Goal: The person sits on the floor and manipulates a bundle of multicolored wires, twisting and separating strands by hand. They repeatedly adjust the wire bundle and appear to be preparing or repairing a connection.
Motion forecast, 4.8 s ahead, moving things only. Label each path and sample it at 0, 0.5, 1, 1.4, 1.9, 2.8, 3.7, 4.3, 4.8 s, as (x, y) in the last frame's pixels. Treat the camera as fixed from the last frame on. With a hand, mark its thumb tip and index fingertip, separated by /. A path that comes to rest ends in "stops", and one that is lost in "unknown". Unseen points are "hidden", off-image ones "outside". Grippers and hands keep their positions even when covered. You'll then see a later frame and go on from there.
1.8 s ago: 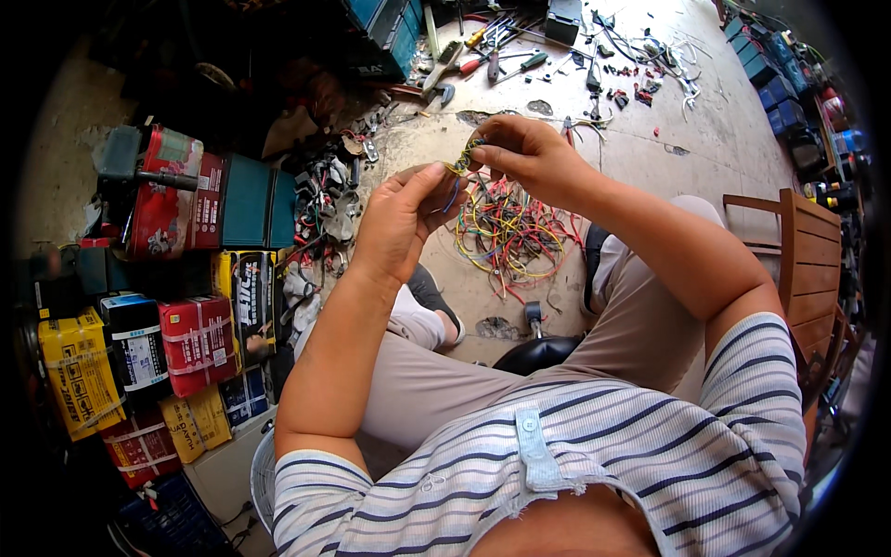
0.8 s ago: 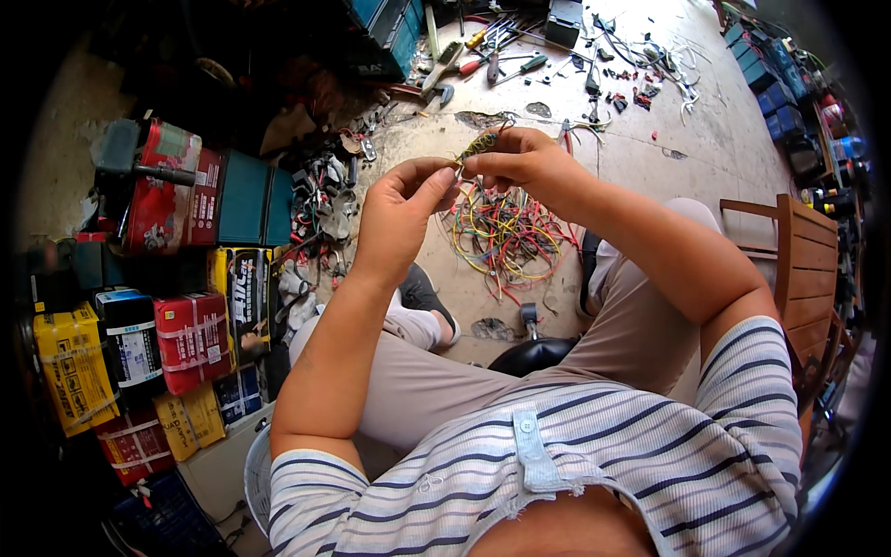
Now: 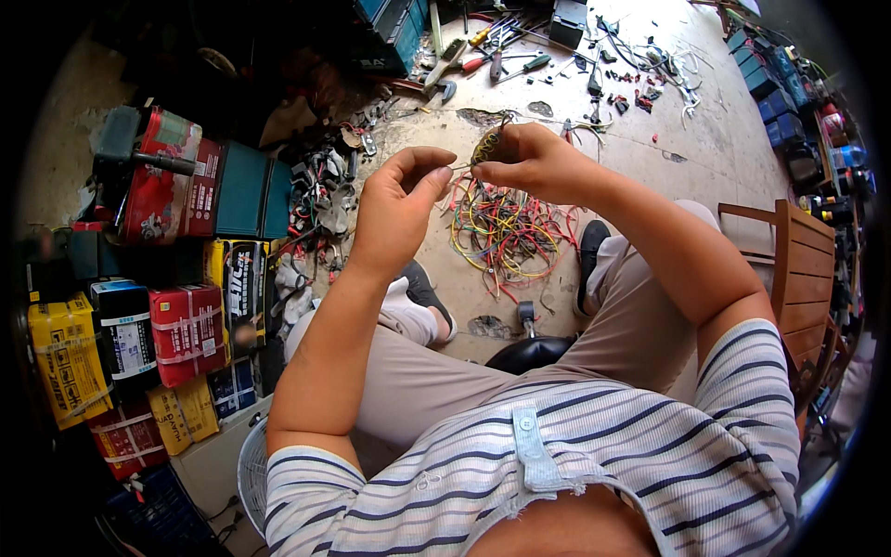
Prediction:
braided yellow and blue wire piece: (484, 146) (481, 139) (475, 142) (474, 141) (480, 137) (478, 140) (468, 149) (463, 157) (457, 155)
left hand: (448, 172)/(452, 159) (450, 171)/(459, 166) (447, 169)/(454, 164) (451, 169)/(452, 164) (452, 171)/(447, 161) (455, 172)/(453, 164) (451, 172)/(450, 173) (454, 176)/(454, 182) (451, 179)/(459, 184)
right hand: (477, 170)/(482, 170) (475, 164)/(483, 167) (475, 152)/(468, 168) (474, 155)/(471, 176) (467, 152)/(477, 174) (465, 163)/(474, 178) (469, 184)/(479, 182) (475, 186)/(483, 176) (478, 178)/(481, 173)

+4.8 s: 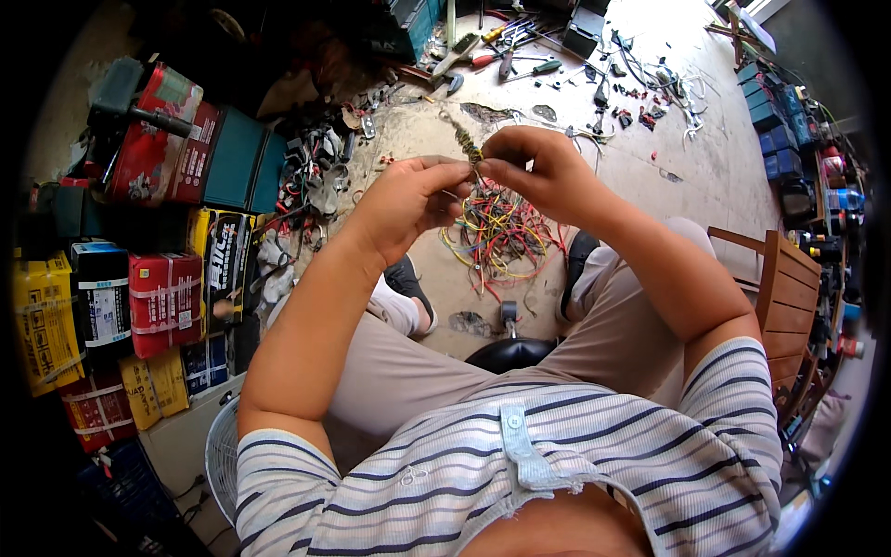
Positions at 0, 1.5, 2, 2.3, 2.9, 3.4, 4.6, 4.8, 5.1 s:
braided yellow and blue wire piece: (468, 145) (457, 174) (473, 134) (470, 142) (467, 134) (457, 141) (462, 139) (473, 129) (470, 139)
left hand: (459, 168)/(466, 174) (455, 173)/(465, 179) (461, 167)/(459, 154) (469, 170)/(470, 161) (460, 157)/(459, 149) (451, 161)/(463, 165) (461, 162)/(467, 161) (463, 163)/(457, 141) (465, 164)/(464, 156)
right hand: (487, 170)/(489, 166) (489, 178)/(482, 166) (493, 146)/(490, 155) (494, 154)/(492, 165) (485, 165)/(483, 166) stops

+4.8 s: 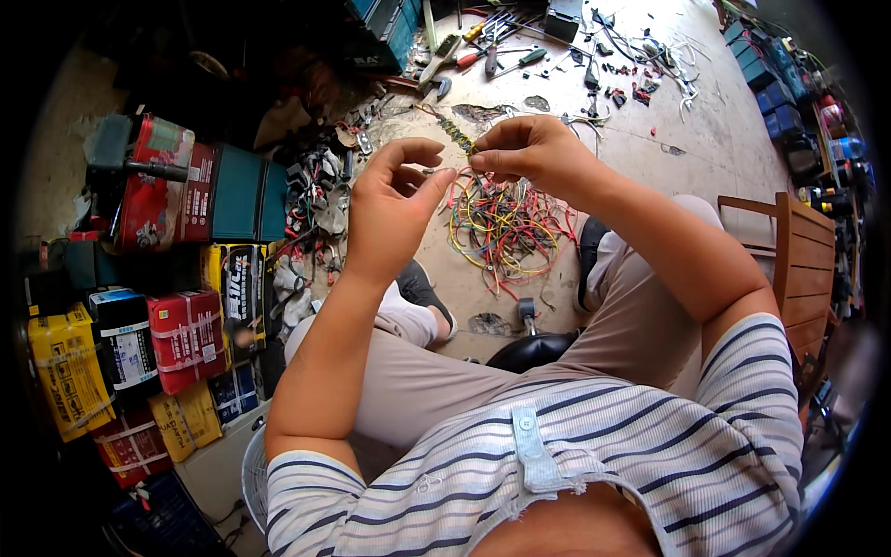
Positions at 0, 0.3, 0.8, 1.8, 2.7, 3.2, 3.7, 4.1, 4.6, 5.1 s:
braided yellow and blue wire piece: (457, 136) (454, 148) (440, 172) (386, 156) (432, 139) (465, 106) (451, 101) (475, 90) stops
left hand: (449, 173)/(440, 152) (452, 174)/(449, 166) (451, 179)/(465, 186) (466, 225)/(493, 197) (512, 221)/(517, 209) (488, 177)/(476, 172) (468, 130)/(454, 119) (473, 124)/(468, 106) (474, 111)/(477, 111) (475, 116)/(483, 118)

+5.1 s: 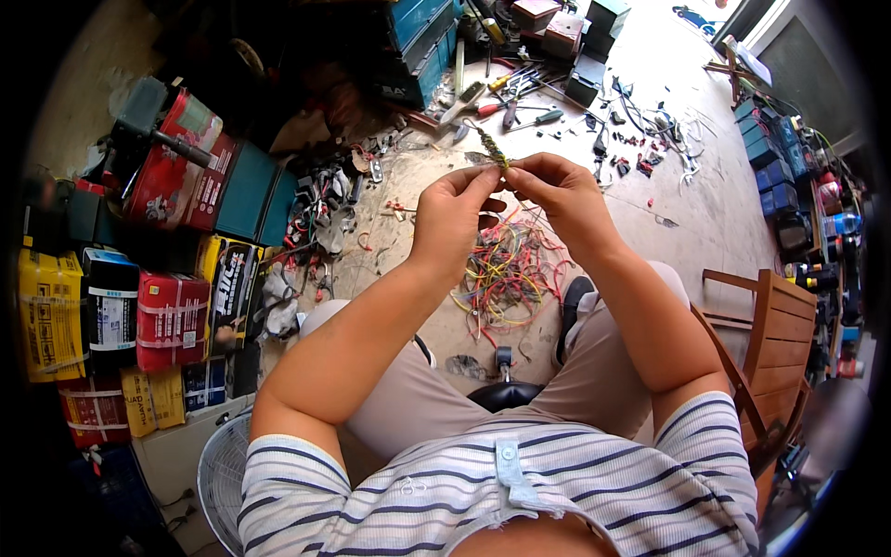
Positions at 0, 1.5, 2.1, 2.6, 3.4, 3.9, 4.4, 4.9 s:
braided yellow and blue wire piece: (494, 150) (496, 207) (411, 151) (338, 154) (451, 178) (435, 219) (442, 195) (435, 206)
left hand: (494, 173)/(500, 175) (488, 226)/(493, 230) (411, 185)/(415, 171) (363, 173)/(348, 156) (462, 207)/(439, 173) (421, 186)/(416, 190) (424, 190)/(425, 199) (417, 184)/(418, 189)
right hand: (514, 173)/(509, 175) (504, 186)/(502, 184) (498, 233)/(498, 226) (511, 294)/(512, 274) (477, 233)/(483, 219) (479, 247)/(481, 245) (483, 227)/(486, 229) (487, 240)/(486, 232)

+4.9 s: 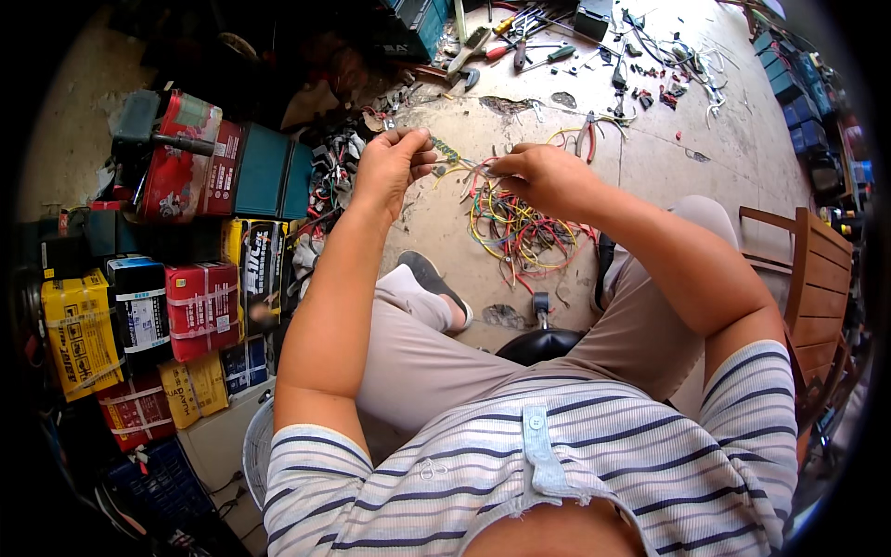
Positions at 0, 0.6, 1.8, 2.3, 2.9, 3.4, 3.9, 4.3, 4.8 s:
braided yellow and blue wire piece: (445, 150) (471, 131) (325, 163) (331, 163) (323, 162) (319, 159) (321, 160) stops
left hand: (424, 130)/(426, 136) (431, 120)/(434, 119) (306, 156)/(307, 160) (309, 159)/(311, 162) (300, 156)/(300, 156) (294, 154)/(295, 155) (293, 158)/(298, 158) (296, 157)/(302, 155) (300, 156)/(306, 156)
right hand: (504, 179)/(503, 171) (492, 146)/(485, 159) (533, 230)/(541, 219) stops

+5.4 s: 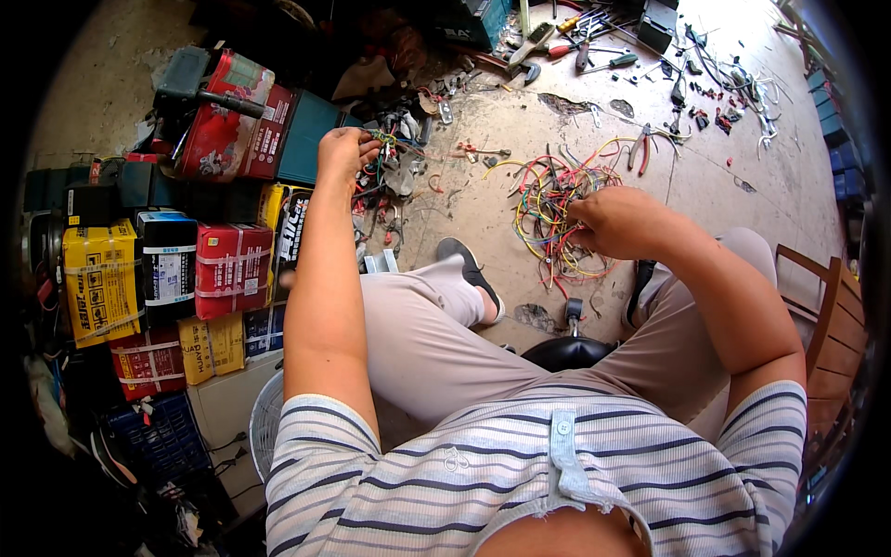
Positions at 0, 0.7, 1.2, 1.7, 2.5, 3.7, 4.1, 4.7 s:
braided yellow and blue wire piece: (384, 139) (399, 140) (403, 142) (405, 142) (402, 143) (386, 134) (385, 135) (393, 131)
left hand: (359, 130)/(363, 131) (375, 126)/(378, 129) (378, 127)/(382, 130) (378, 129)/(382, 131) (377, 126)/(379, 126) (373, 95)/(401, 86) (374, 95)/(406, 85) (372, 95)/(409, 86)

